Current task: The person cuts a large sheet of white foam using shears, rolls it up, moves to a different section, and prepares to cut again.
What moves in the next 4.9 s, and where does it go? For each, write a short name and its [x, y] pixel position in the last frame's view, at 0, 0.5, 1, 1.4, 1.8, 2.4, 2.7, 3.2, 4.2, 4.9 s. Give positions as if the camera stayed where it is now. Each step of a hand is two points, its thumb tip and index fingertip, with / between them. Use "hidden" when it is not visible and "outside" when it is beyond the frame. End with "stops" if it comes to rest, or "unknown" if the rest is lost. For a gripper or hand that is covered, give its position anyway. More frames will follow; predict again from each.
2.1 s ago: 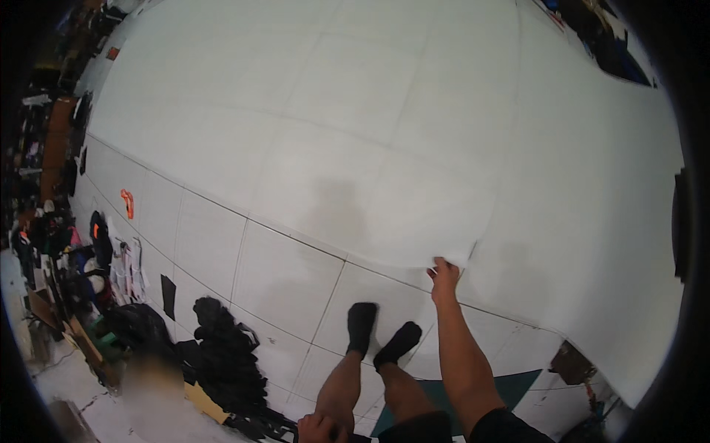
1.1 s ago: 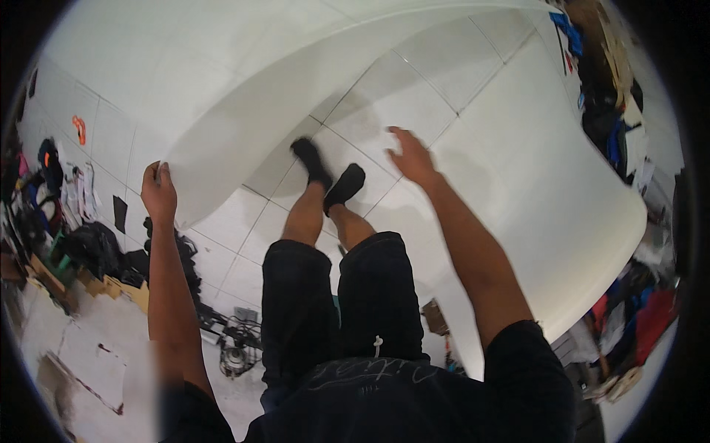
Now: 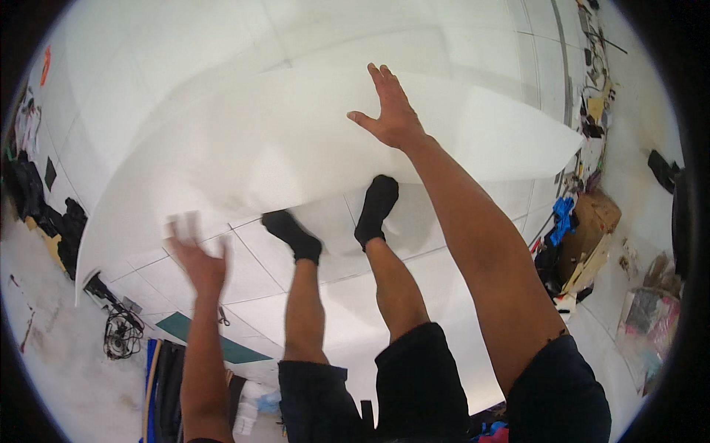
cut white foam sheet: [311, 122] [293, 120] [294, 109] [277, 100] [257, 19] outside [243, 22] [217, 17] [230, 69] [249, 88]
left hand: [213, 236]/[184, 212] [262, 215]/[240, 186] [232, 250]/[238, 221] [193, 267]/[197, 249] [225, 167]/[196, 145] [223, 174]/[220, 142] [193, 203]/[194, 182] [197, 123]/[174, 102] [139, 135]/[114, 126] [152, 214]/[151, 186]
right hand: [359, 112]/[375, 69] [426, 180]/[415, 146] [443, 189]/[433, 166] [480, 154]/[479, 135] [397, 82]/[393, 53] [409, 113]/[398, 86] [444, 113]/[440, 88] [375, 51]/[366, 16] [394, 8]/outside [464, 102]/[459, 83]

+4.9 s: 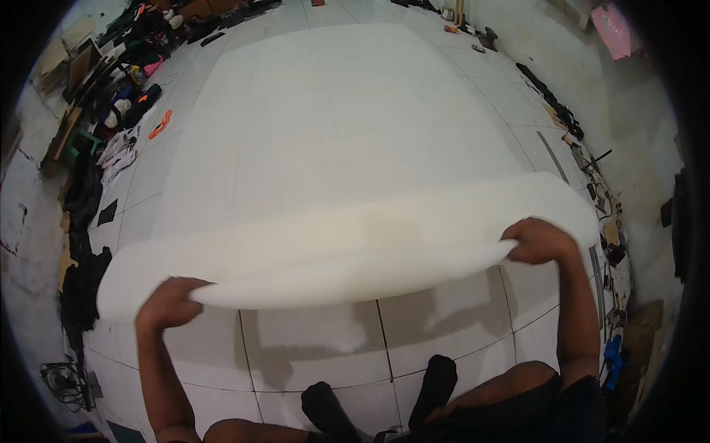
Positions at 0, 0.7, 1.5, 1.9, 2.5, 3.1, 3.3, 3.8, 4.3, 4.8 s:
cut white foam sheet: [349, 227] [369, 202] [329, 258] [325, 258] [319, 271] [336, 243] [335, 277] [347, 192] [311, 148] [285, 151]
left hand: [197, 304]/[210, 282] [257, 305]/[247, 265] [232, 243]/[220, 224] [276, 343]/[272, 309] [231, 247]/[214, 219] [241, 314]/[247, 287] [202, 294]/[208, 266] [265, 290]/[253, 254] [266, 222]/[246, 196] [259, 223]/[254, 248]
right hand: [513, 253]/[505, 242] [464, 268]/[456, 235] [477, 198]/[485, 179] [458, 302]/[453, 271] [471, 210]/[472, 182] [472, 273]/[460, 248] [508, 254]/[497, 224] [450, 256]/[446, 223] [428, 201]/[422, 159] [477, 259]/[462, 221]

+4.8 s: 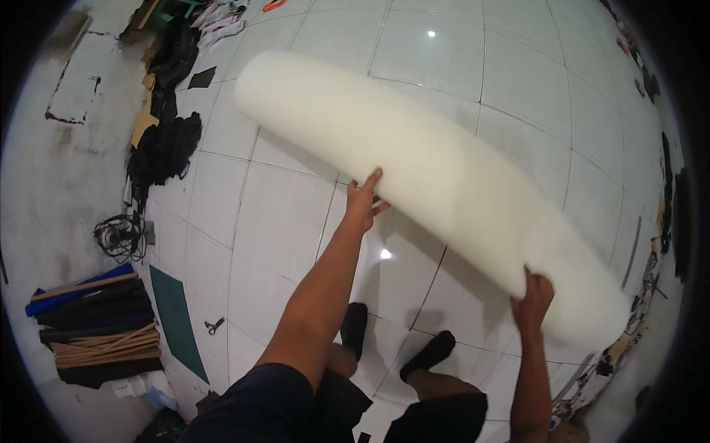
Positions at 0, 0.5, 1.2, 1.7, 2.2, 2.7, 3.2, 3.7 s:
cut white foam sheet: [438, 177] [308, 210] [197, 110] [165, 109] [145, 109] [148, 86] [160, 104] [166, 55]
left hand: [379, 172]/[363, 178] [277, 261]/[249, 239] [92, 120]/[105, 135] [96, 101]/[99, 120] [86, 101]/[91, 122] [108, 132]/[111, 145] [114, 128]/[123, 136] [152, 73]/[173, 74]
right hand: [518, 298]/[530, 268] outside/[525, 419] [167, 142]/[193, 100] [149, 29]/[167, 21] [110, 34]/[114, 33] [109, 49]/[110, 47] [123, 74]/[120, 77] [129, 115]/[136, 124]

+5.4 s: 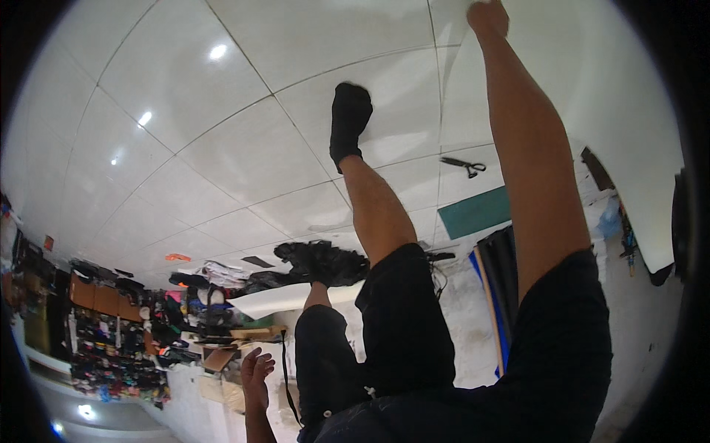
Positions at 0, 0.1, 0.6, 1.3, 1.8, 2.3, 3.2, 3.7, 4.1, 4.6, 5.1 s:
long white foam sheet: [593, 105] [582, 91] hidden hidden hidden hidden [50, 343] [38, 319] [33, 322] [33, 320] [49, 272]
left hand: [260, 367]/[258, 357] [265, 372]/[263, 362] [291, 368]/[293, 361] [133, 349]/[133, 341] [172, 329]/[177, 328] [107, 332]/[108, 329] [63, 324]/[63, 322] [48, 308]/[47, 305] [41, 308]/[40, 305] [38, 301]/[38, 299] [30, 256]/[28, 257]
right hand: [458, 8]/[463, 7] [476, 1]/[484, 1] unknown

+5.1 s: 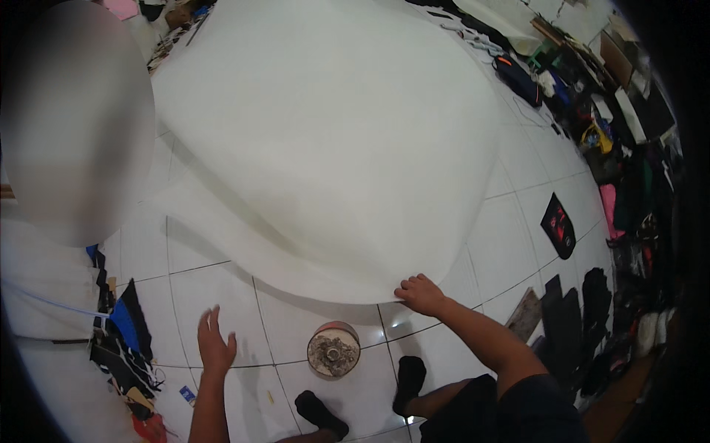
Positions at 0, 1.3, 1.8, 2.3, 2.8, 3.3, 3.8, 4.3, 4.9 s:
long white foam sheet: [327, 133] [342, 248] [306, 286] [322, 211] [326, 175] [340, 172] [349, 180] [327, 231] [328, 249]
left hand: [230, 336]/[216, 308] [242, 332]/[245, 307] [239, 321]/[241, 315] [244, 341]/[243, 333] [238, 325]/[236, 321] [236, 321]/[235, 318] [239, 324]/[237, 319] [248, 324]/[247, 320] [253, 337]/[252, 333]
right hand: [402, 302]/[402, 296] [442, 277]/[441, 269] [443, 272]/[443, 266] [447, 292]/[448, 285] [441, 274]/[443, 270] [429, 278]/[427, 269] [434, 275]/[429, 265] [450, 276]/[441, 265] [456, 287]/[447, 276]

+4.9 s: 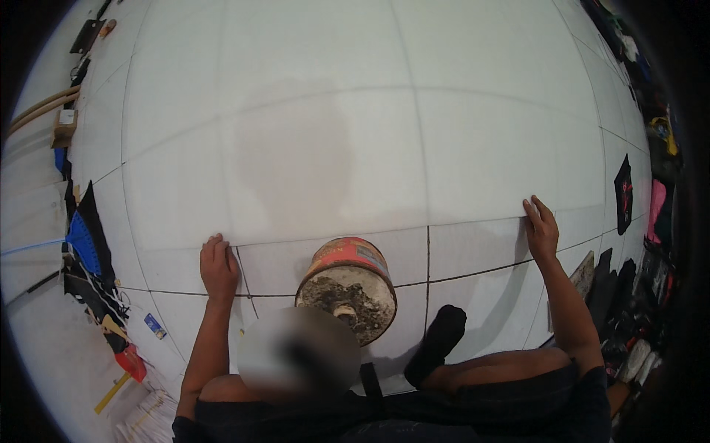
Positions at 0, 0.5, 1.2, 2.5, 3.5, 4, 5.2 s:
long white foam sheet: [361, 111] [357, 104] [412, 17] [393, 58] [370, 83] [364, 106] [364, 106]
concrete-filled orange can: [347, 290] [347, 290] [347, 290] [347, 290] [347, 290] [347, 290] [368, 204]
left hand: [226, 248]/[225, 243] [225, 250]/[222, 245] [235, 228]/[210, 204] [243, 241]/[213, 203] [250, 239]/[217, 203] [262, 242]/[223, 206] [277, 235]/[237, 201]
right hand: [532, 220]/[527, 201] [530, 221]/[524, 202] [514, 192]/[534, 178] [515, 191]/[534, 175] [522, 195]/[541, 180] [527, 194]/[544, 175] [376, 228]/[396, 198]

